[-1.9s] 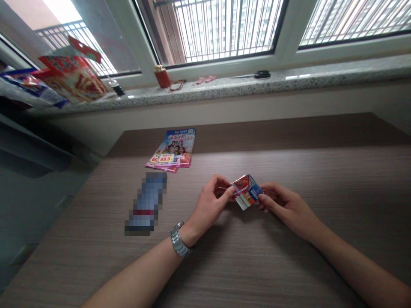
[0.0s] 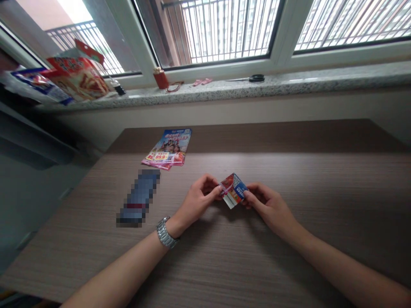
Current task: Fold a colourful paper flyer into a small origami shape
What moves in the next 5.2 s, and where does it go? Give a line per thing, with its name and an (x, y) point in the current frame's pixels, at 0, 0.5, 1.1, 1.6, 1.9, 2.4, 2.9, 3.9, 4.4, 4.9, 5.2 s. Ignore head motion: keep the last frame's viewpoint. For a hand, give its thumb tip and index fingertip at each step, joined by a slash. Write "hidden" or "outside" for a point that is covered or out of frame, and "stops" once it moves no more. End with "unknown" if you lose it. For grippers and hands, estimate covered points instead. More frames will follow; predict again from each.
folded colourful paper flyer: (233, 191) (232, 190) (230, 192) (230, 193) (230, 195) (232, 194) (232, 194) (231, 194) (231, 202) (230, 197) (226, 193)
left hand: (224, 189)/(218, 188) (223, 189)/(217, 189) (220, 191)/(214, 190) (219, 192)/(215, 192) (219, 193)/(215, 192) (221, 193)/(216, 193) (222, 193)/(216, 193) (222, 193)/(219, 190) (223, 198)/(227, 184) (221, 197)/(223, 194) (223, 196)/(222, 193)
right hand: (243, 193)/(240, 193) (243, 192)/(240, 192) (240, 193)/(238, 194) (241, 195)/(238, 196) (241, 197)/(238, 199) (243, 198)/(239, 198) (243, 195)/(240, 197) (242, 192)/(240, 189) (240, 195)/(238, 193) (241, 194)/(237, 186) (236, 206)/(227, 196)

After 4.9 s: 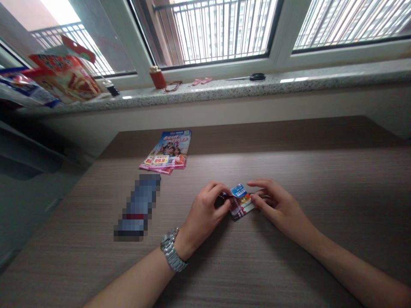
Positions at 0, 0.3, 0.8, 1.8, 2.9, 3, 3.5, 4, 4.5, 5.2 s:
left hand: (231, 201)/(234, 198) (233, 200)/(232, 197) (235, 203)/(241, 192) (241, 213)/(243, 197) (243, 215)/(245, 201) (243, 215)/(245, 202) (244, 215)/(246, 202) (244, 215)/(245, 202) stops
right hand: (253, 197)/(248, 189) (248, 210)/(238, 199) (251, 206)/(241, 195) (253, 204)/(246, 203) (250, 207)/(246, 207) (250, 206)/(250, 210) (249, 207)/(251, 207) (250, 207)/(250, 211) (252, 209)/(246, 211) (257, 214)/(245, 211)

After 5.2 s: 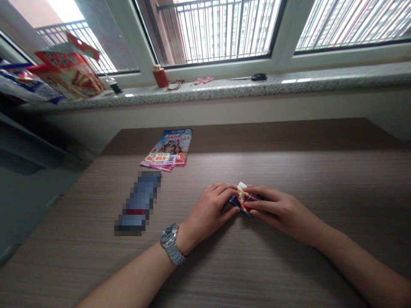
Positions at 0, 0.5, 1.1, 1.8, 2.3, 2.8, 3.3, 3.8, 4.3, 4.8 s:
left hand: (240, 210)/(243, 198) (239, 208)/(242, 200) (237, 207)/(245, 198) (238, 207)/(243, 198) (237, 204)/(243, 198) (236, 203)/(242, 198) (234, 203)/(239, 200) (228, 199)/(235, 196) (227, 199)/(237, 192) (229, 197)/(236, 191)
right hand: (256, 211)/(244, 208) (253, 210)/(245, 205) (256, 206)/(246, 202) (256, 206)/(244, 200) (255, 206)/(244, 197) (256, 204)/(243, 198) (257, 203)/(245, 200) (258, 204)/(243, 194) (258, 202)/(246, 193) (261, 197)/(251, 192)

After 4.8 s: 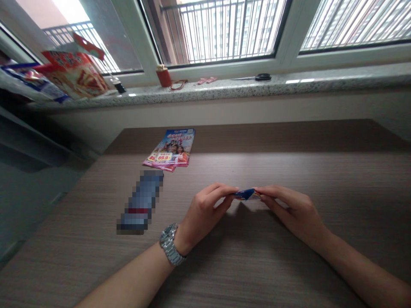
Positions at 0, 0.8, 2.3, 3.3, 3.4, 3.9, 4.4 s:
folded colourful paper flyer: (247, 194) (242, 197) (243, 202) stops
left hand: (232, 198)/(239, 192) (231, 198)/(235, 191) (239, 205)/(239, 193) (238, 203)/(244, 195) (238, 202)/(244, 194) (235, 198)/(243, 195) (236, 198)/(243, 196)
right hand: (264, 199)/(254, 193) (254, 203)/(247, 187) (247, 203)/(242, 193) (252, 201)/(245, 193) (252, 201)/(243, 191) (254, 202)/(240, 192) (254, 205)/(240, 197)

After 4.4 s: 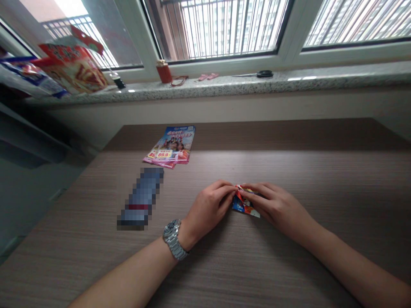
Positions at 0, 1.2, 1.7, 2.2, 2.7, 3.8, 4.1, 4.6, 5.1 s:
folded colourful paper flyer: (245, 202) (244, 200) (245, 199) (244, 197) (245, 196) (245, 195) (245, 196) (244, 194) (242, 194)
left hand: (236, 195)/(243, 193) (239, 205)/(243, 193) (239, 204)/(245, 189) (239, 204)/(244, 188) (242, 213)/(248, 196) (242, 221)/(250, 204) (240, 226)/(250, 210) (241, 222)/(247, 207) (244, 225)/(251, 204)
right hand: (253, 203)/(240, 194) (254, 200)/(245, 196) (253, 200)/(241, 189) (252, 201)/(240, 188) (253, 198)/(243, 183) (252, 199)/(244, 178) (252, 200)/(244, 179) (253, 199)/(243, 181) (259, 195)/(246, 186)

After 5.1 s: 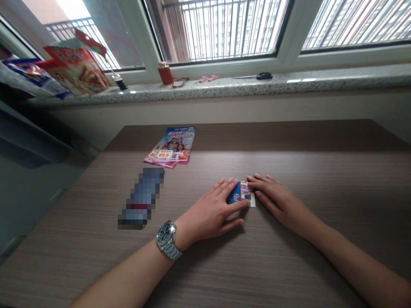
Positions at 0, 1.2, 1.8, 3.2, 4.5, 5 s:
left hand: (244, 224)/(251, 204) (245, 221)/(251, 196) (244, 219)/(247, 196) (243, 217)/(248, 197) (243, 215)/(250, 193) (243, 215)/(248, 193)
right hand: (259, 194)/(246, 186) (260, 206)/(247, 192) (263, 205)/(247, 194) (265, 221)/(248, 208) (259, 203)/(245, 188) (260, 204)/(245, 191)

